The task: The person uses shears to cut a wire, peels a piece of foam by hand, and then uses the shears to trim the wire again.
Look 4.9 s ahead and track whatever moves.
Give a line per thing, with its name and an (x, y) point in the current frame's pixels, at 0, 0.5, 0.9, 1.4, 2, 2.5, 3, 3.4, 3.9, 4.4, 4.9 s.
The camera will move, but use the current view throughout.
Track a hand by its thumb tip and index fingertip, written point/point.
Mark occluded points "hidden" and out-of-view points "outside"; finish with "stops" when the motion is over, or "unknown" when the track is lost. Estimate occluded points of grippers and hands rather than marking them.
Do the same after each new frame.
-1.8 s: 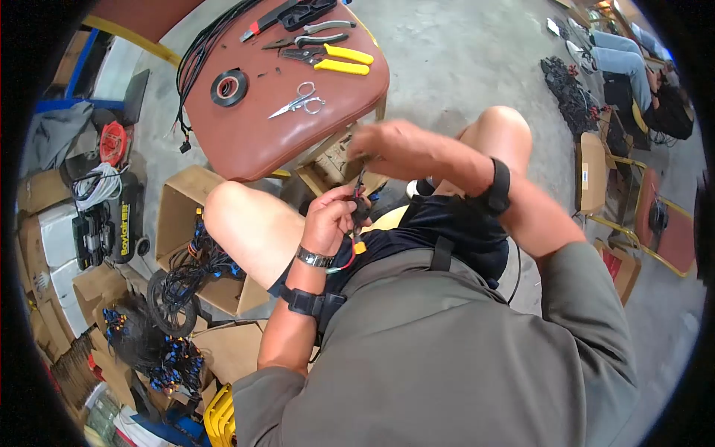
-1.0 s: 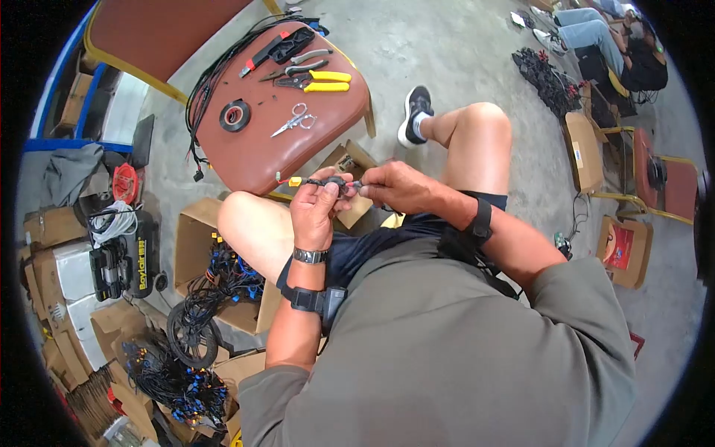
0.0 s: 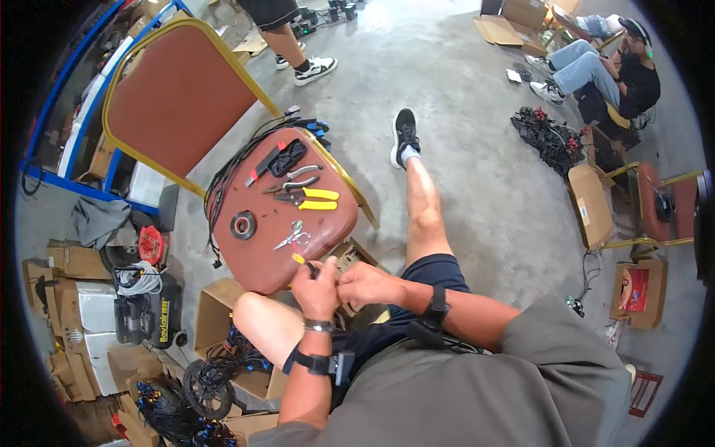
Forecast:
black cable with yellow connector: (314, 272) (325, 266) (321, 263) (320, 261) (321, 258) (314, 259) (313, 258) (299, 268) (304, 289) (304, 283) (299, 282)
left hand: (328, 262)/(327, 269) (322, 233)/(321, 246) (317, 228)/(311, 238) (311, 227)/(311, 239) (312, 226)/(312, 242) (300, 235)/(308, 248) (303, 239)/(308, 251) (270, 236)/(296, 256) (272, 255)/(296, 275) (273, 261)/(298, 262) (289, 257)/(291, 264)
right hand: (337, 292)/(348, 301) (332, 280)/(344, 284) (334, 280)/(347, 283) (332, 275)/(348, 278) (324, 270)/(334, 257) (330, 264)/(342, 255) (320, 268)/(330, 259) (316, 273)/(329, 278) (329, 302)/(339, 301) (324, 286)/(335, 288) (309, 292)/(318, 291)

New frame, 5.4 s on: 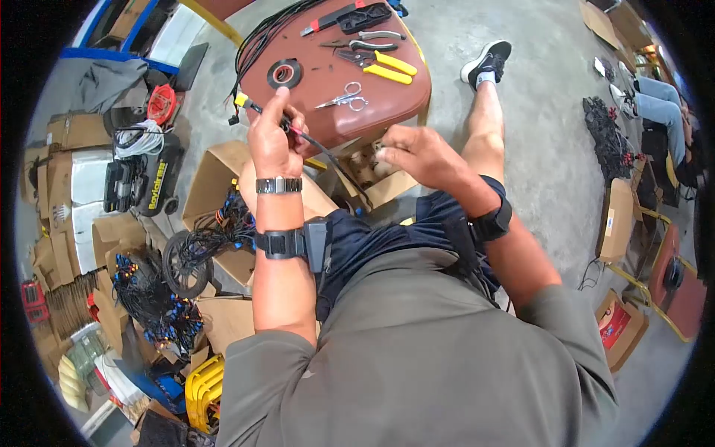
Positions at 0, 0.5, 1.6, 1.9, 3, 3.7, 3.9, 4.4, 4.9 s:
black cable with yellow connector: (293, 129) (291, 167) (303, 144) (308, 134) (361, 134) (364, 125) (365, 122) (382, 120) (381, 117)
left hand: (279, 90)/(286, 111) (283, 143)/(289, 147) (329, 175)/(332, 163) (316, 169)/(329, 166) (352, 174)/(373, 175) (364, 164)/(367, 162) (361, 164)/(360, 161) (374, 155)/(381, 156) (369, 159)/(374, 160)
right hand: (387, 154)/(394, 156) (376, 129)/(369, 124) (337, 197)/(345, 195) (352, 164)/(352, 163) (364, 153)/(362, 159) (370, 154)/(365, 155) (369, 155)/(364, 156) (376, 137)/(368, 140) (375, 138)/(365, 146)

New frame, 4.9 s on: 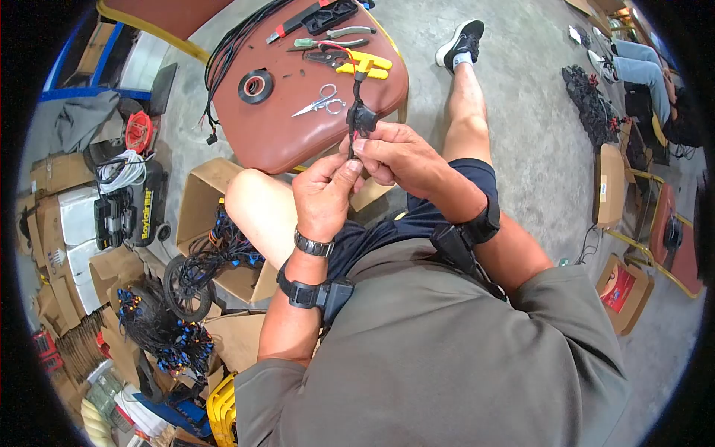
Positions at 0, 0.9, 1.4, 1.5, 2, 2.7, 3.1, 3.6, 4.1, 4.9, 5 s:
black cable with yellow connector: (361, 120) (362, 125) (297, 128) (293, 127) (296, 123) (288, 118) (298, 113) (332, 116) (330, 121) (312, 122) (308, 122)
small silver scissors: (321, 103) (321, 103) (318, 106) (315, 105) (368, 132) (357, 148) (360, 163) (360, 169) (361, 162) (355, 142) (346, 123)
left hand: (354, 165)/(359, 165) (357, 167)/(361, 173) (301, 169)/(302, 157) (296, 172)/(297, 160) (304, 164)/(307, 154) (305, 162)/(309, 154) (307, 164)/(314, 156) (314, 164)/(328, 162) stops
right hand: (357, 144)/(348, 153) (360, 157)/(348, 155) (325, 109)/(320, 101) (326, 107)/(321, 99) (367, 138)/(360, 134) (360, 178)/(348, 162) (382, 189)/(367, 162) (380, 201)/(364, 185) (375, 194)/(361, 174) (373, 160)/(368, 144) (364, 136)/(361, 119)

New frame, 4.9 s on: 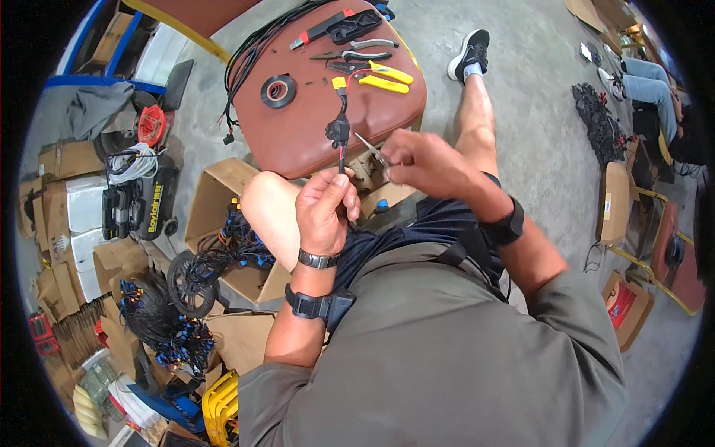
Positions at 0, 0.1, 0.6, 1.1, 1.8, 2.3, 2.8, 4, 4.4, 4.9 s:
black cable with yellow connector: (338, 132) (335, 131) (307, 133) (348, 117) (369, 83) (368, 95) (374, 98) (380, 93) (364, 103) (324, 187)
small silver scissors: (375, 153) (367, 133) (341, 104) stops
left hand: (341, 177)/(351, 174) (342, 176)/(350, 172) (330, 166)/(332, 164) (358, 163)/(353, 163) (370, 182)/(373, 167) (364, 174)/(373, 169) (359, 173)/(370, 166) (374, 181)/(381, 171) (368, 185)/(370, 190) (298, 155)/(324, 164)
right hand: (394, 172)/(390, 157) (386, 148)/(383, 132) (345, 125)/(335, 111) (343, 146)/(350, 151) (367, 103)/(375, 116) (365, 114)/(370, 126) (369, 120)/(366, 135) (370, 137)/(364, 151) (383, 151)/(371, 170) (366, 206)/(363, 220)

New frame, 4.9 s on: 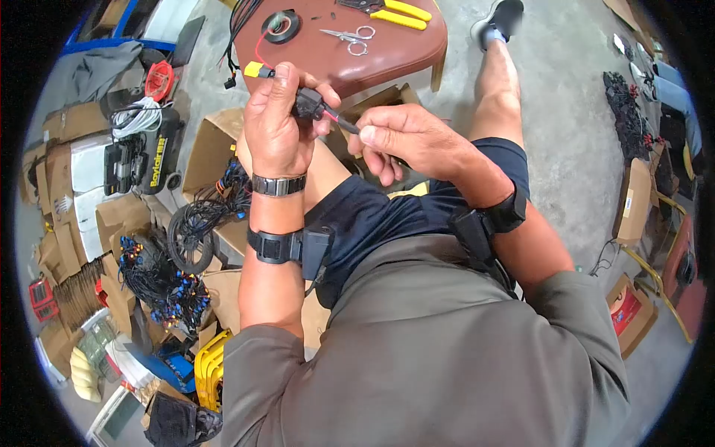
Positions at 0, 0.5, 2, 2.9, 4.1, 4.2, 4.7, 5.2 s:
black cable with yellow connector: (311, 106) (282, 123) (281, 171) (222, 104) (273, 103) (276, 104) (308, 114) (335, 114)
left hand: (279, 65)/(313, 78) (239, 88)/(278, 99) (232, 125)/(279, 127) (270, 144)/(285, 145) (341, 113)/(333, 124) (346, 114)/(338, 126) (351, 104)/(383, 116) (280, 216)/(288, 221)
right hand: (362, 133)/(359, 153) (348, 158)/(352, 169) (375, 225)/(368, 230) (405, 161)/(408, 156) (426, 214)/(437, 212) (429, 213)/(439, 210) (399, 156)/(393, 138) (400, 132)/(411, 136)

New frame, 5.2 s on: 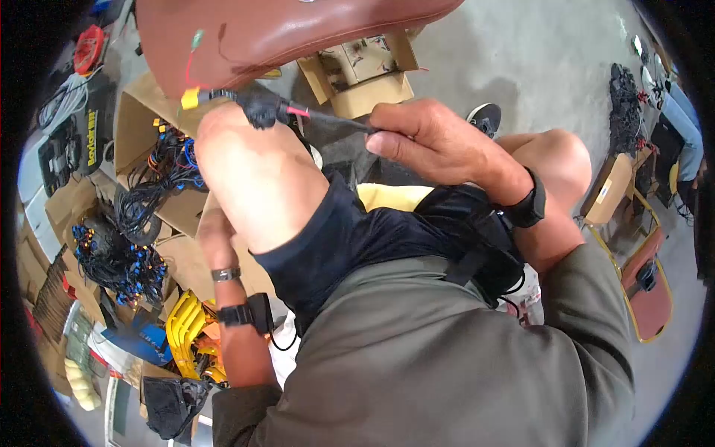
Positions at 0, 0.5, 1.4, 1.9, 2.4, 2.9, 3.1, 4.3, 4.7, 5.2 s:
black cable with yellow connector: (266, 111) (280, 80) (237, 138) (199, 143) (287, 158) (299, 71) (323, 39) (333, 56) (328, 43) (326, 46)
pale yellow foam pad: (392, 198) (392, 198) (392, 198) (392, 198) (392, 198) (392, 198) (392, 233) (404, 262) (385, 249) (406, 245)
left hand: (218, 210)/(228, 211) (320, 108)/(301, 102) (243, 186)/(238, 183) (173, 229)/(174, 216) (364, 194)/(357, 184) (353, 210)/(357, 195) (366, 235)/(365, 208) (373, 298)/(371, 290) (332, 243)/(331, 238) (384, 240)/(386, 240)
right hand: (371, 144)/(387, 143) (375, 110)/(387, 111) (310, 150)/(325, 143) (327, 170)/(338, 179) (391, 194)/(399, 195) (393, 104)/(403, 113) (417, 100)/(421, 106) (426, 110)/(429, 121) (421, 94)/(422, 107) (422, 100)/(425, 111)

